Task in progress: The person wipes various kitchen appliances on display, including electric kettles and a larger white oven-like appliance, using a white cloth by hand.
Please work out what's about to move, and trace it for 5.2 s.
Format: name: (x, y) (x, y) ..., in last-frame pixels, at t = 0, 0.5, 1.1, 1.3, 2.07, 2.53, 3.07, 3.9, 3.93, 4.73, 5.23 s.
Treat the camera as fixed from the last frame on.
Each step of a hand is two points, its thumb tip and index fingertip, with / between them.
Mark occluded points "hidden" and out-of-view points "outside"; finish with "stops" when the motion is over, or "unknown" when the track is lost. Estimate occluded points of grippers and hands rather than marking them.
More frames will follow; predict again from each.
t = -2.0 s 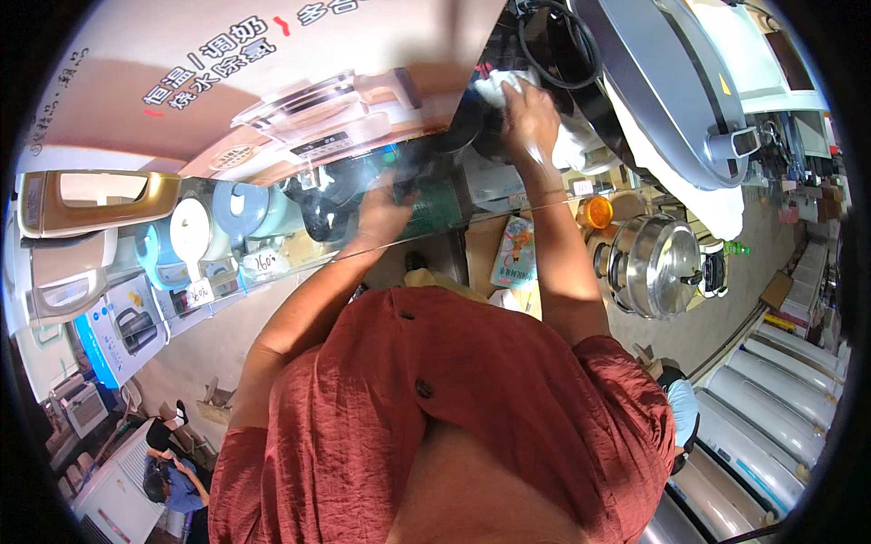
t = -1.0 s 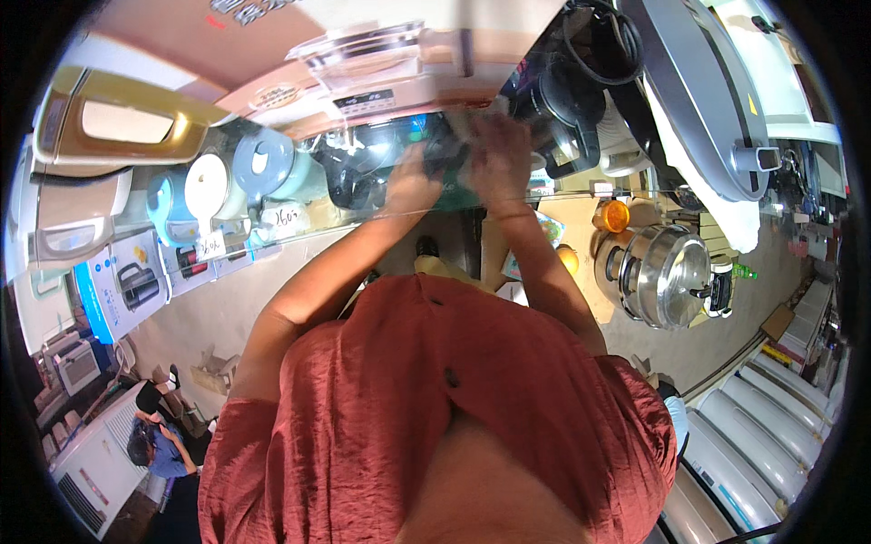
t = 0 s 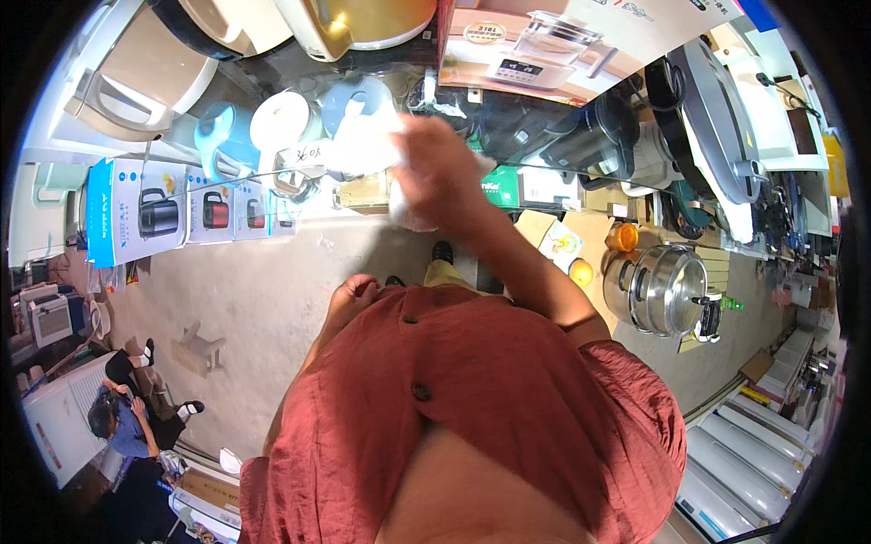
white cloth: (381, 152) (474, 102) (270, 138) (226, 152) (256, 149) (161, 192) (207, 156) (306, 76) (307, 74) (261, 102) (304, 84)
left hand: (371, 281)/(376, 279) (351, 282)/(354, 282) (338, 304)/(339, 301) (343, 304)/(343, 298) (322, 319)/(323, 312) (279, 314)/(281, 310) (255, 306)/(258, 302) (264, 307)/(266, 301) (264, 306)/(266, 301) (268, 305)/(271, 301) (277, 301)/(278, 299)
right hand: (394, 166)/(390, 128) (512, 83)/(498, 59) (293, 167)/(288, 117) (234, 159)/(238, 118) (285, 178)/(265, 131) (179, 197)/(162, 173) (228, 165)/(223, 137) (312, 79)/(332, 69) (313, 77)/(333, 67) (261, 99)/(266, 72) (304, 121)/(298, 82)

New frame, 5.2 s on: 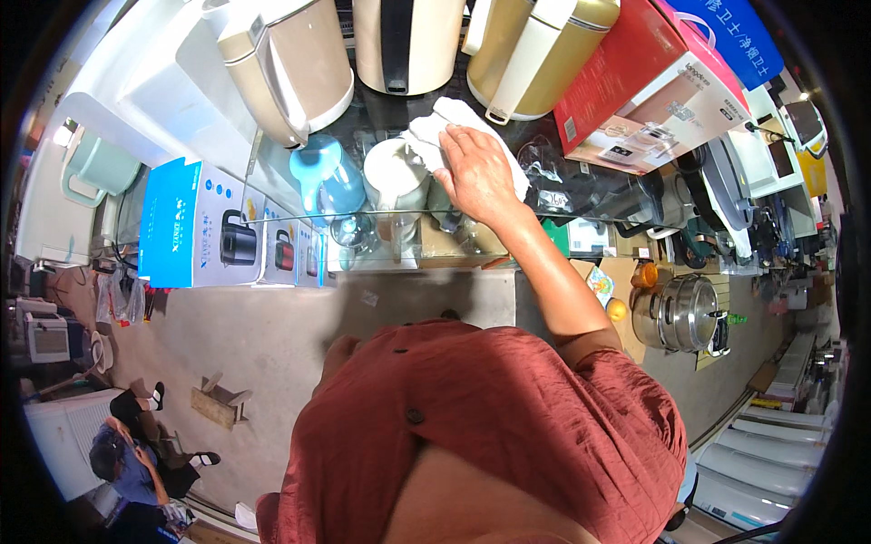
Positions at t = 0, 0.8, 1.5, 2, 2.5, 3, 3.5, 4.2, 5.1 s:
white cloth: (449, 136) (521, 146) (394, 174) (319, 169) (213, 169) (231, 177) (127, 202) (174, 143) (139, 224)
black kettle power cord: (126, 256) (126, 256) (126, 256) (126, 256) (126, 256) (126, 256) (126, 248) (107, 214) (111, 194)
left hand: (361, 346)/(358, 345) (378, 346)/(374, 344) (362, 368)/(360, 368) (323, 410)/(325, 410) (239, 372)/(240, 370) (142, 273)/(125, 269) (135, 261)/(141, 261) (118, 213)/(110, 195) (116, 197)/(112, 190)
right hand: (443, 170)/(444, 133) (516, 174)/(524, 142) (415, 202)/(394, 168) (349, 186)/(322, 168) (220, 181)/(220, 155) (226, 196)/(245, 159) (134, 223)/(124, 203) (172, 163)/(174, 154) (126, 232)/(124, 218)

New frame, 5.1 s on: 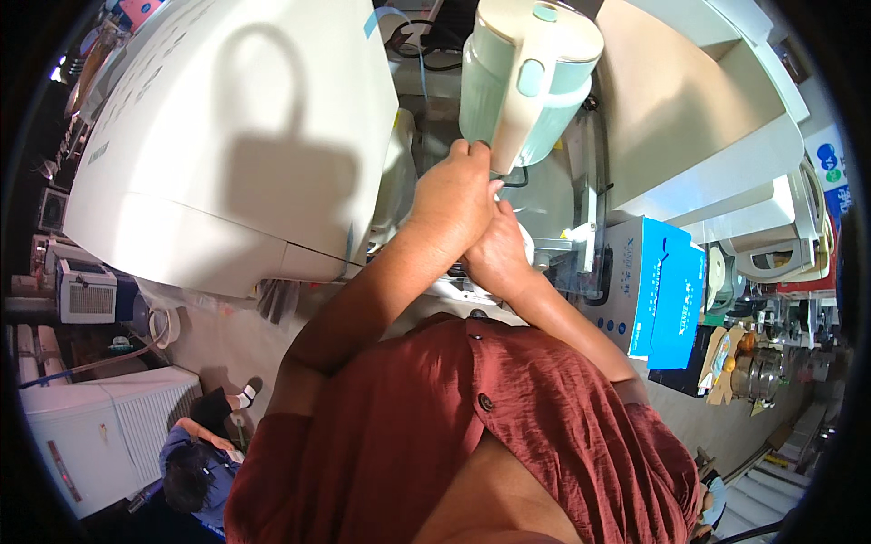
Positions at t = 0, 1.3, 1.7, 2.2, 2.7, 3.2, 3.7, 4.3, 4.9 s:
white cloth: (524, 245) (538, 202) (545, 202) (562, 178) (514, 128) (502, 94) (560, 153) (562, 152) (552, 184)
mint green electric kettle: (528, 82) (524, 85) (520, 91) (480, 142) (450, 194) (466, 163) (480, 85) (479, 90) (474, 98)
black kettle power cord: (512, 181) (512, 173) (528, 194) (487, 261) (482, 291) (502, 278) (498, 194) (471, 173) (458, 221)
left hand: (493, 183)/(477, 163) (514, 167)/(498, 142) (514, 169)/(500, 152) (450, 254)/(442, 241) (411, 309)/(411, 300) (439, 305)/(434, 278) (470, 190)/(460, 178) (471, 168)/(455, 132) (450, 238)/(439, 208)
right hand: (458, 237)/(455, 213) (524, 243)/(531, 213) (532, 241)/(540, 215) (554, 199)/(557, 197) (471, 146)/(469, 140) (488, 128)/(485, 113) (548, 184)/(554, 162) (555, 180)/(561, 150) (561, 219)/(560, 200)

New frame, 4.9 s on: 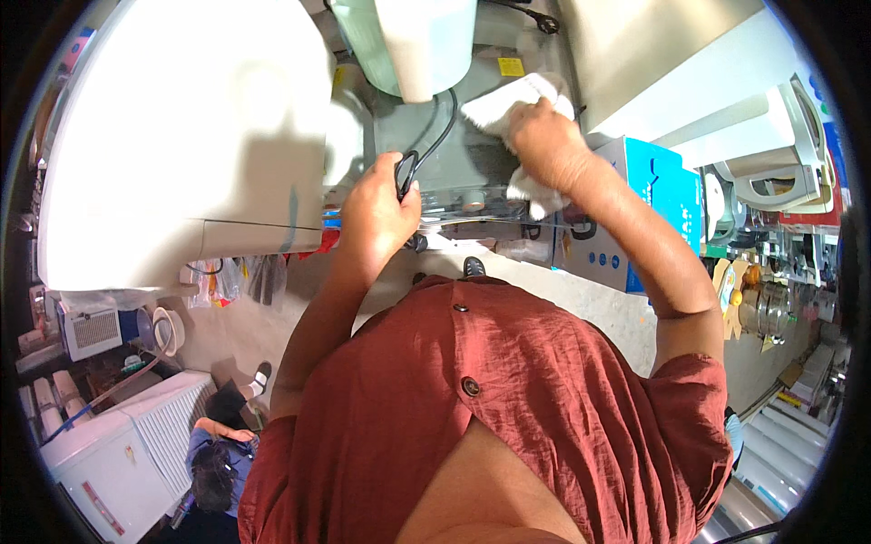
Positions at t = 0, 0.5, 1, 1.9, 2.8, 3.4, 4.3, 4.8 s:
white cloth: (517, 114) (679, 241) (621, 265) (401, 107) (481, 170) (434, 194) hidden (85, 107)
mint green electric kettle: (406, 38) (406, 38) (388, 18) outside stops
black kettle power cord: (411, 166) (468, 154) (547, 97) (523, 113) stops
left hand: (412, 186)/(394, 158) (450, 130)/(467, 132) (505, 95)/(515, 99) (355, 279)/(369, 273) (385, 289)/(396, 288) (394, 319)/(404, 309) (124, 325)/(103, 302) (80, 293)/(55, 254)
right hand: (532, 151)/(528, 130) (689, 256)/(696, 206) (636, 276)/(643, 235) (389, 144)/(398, 104) (485, 220)/(487, 179) (472, 224)/(443, 208) unknown

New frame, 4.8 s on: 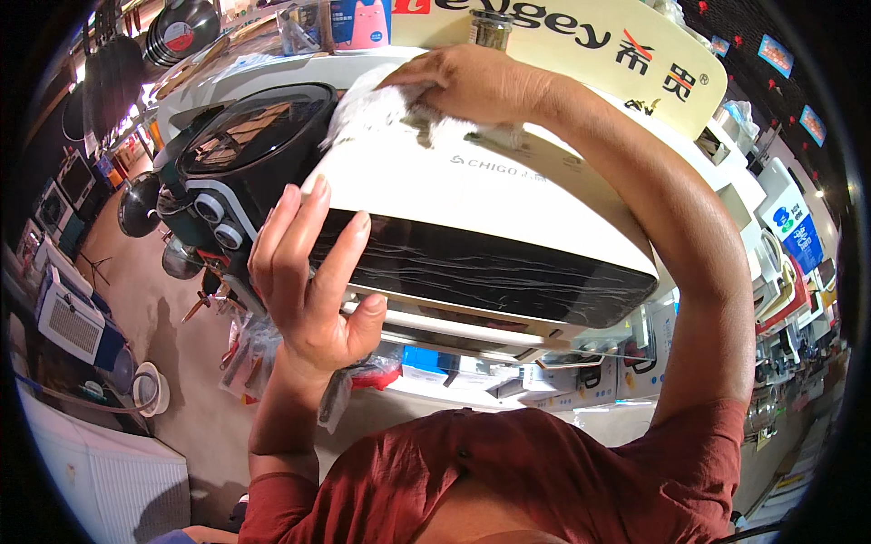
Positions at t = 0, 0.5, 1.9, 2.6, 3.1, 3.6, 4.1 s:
white cloth: (388, 112) (575, 160) (620, 221) (645, 107) (596, 89) (674, 139) (653, 129)
left hand: (381, 286)/(357, 208) (376, 255)/(365, 182) (348, 240)/(316, 173) (333, 238)/(309, 175) (338, 236)/(311, 175) (332, 229)/(313, 172) (311, 230)/(301, 171)
right hand: (436, 96)/(394, 81) (609, 173)/(583, 138) (645, 231)/(644, 202) (664, 111)/(661, 106) (614, 92)/(603, 74) (682, 141)/(686, 135) (661, 156)/(663, 124)

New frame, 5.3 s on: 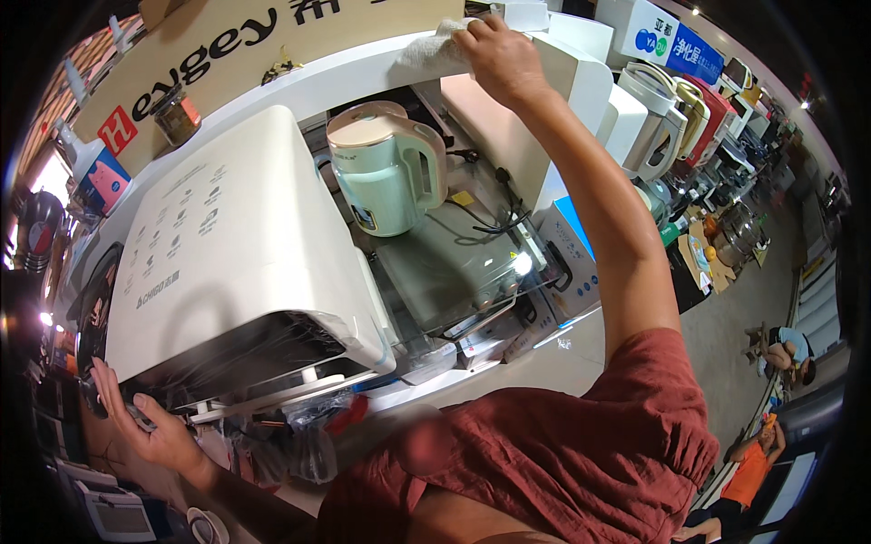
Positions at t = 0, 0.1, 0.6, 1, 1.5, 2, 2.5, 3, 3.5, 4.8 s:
white cloth: (438, 52) (474, 30) (566, 63) (557, 175) (541, 156) (588, 134) (568, 210) (548, 170) (659, 227) (626, 262)
left hand: (125, 394)/(103, 364) (125, 395)/(102, 366) (124, 387)/(100, 361) (121, 388)/(100, 363) (123, 390)/(99, 363) (119, 390)/(96, 363) (128, 470)/(99, 438) (219, 489)/(191, 491) (339, 453)/(304, 433) (605, 312)/(607, 288)
right hand: (476, 55)/(462, 31) (525, 33)/(511, 16) (563, 93)/(557, 67) (531, 182)/(533, 178) (512, 167)/(511, 163) (602, 147)/(598, 126) (591, 208)/(576, 190) (568, 182)/(562, 165) (669, 223)/(668, 205) (641, 286)/(638, 266)

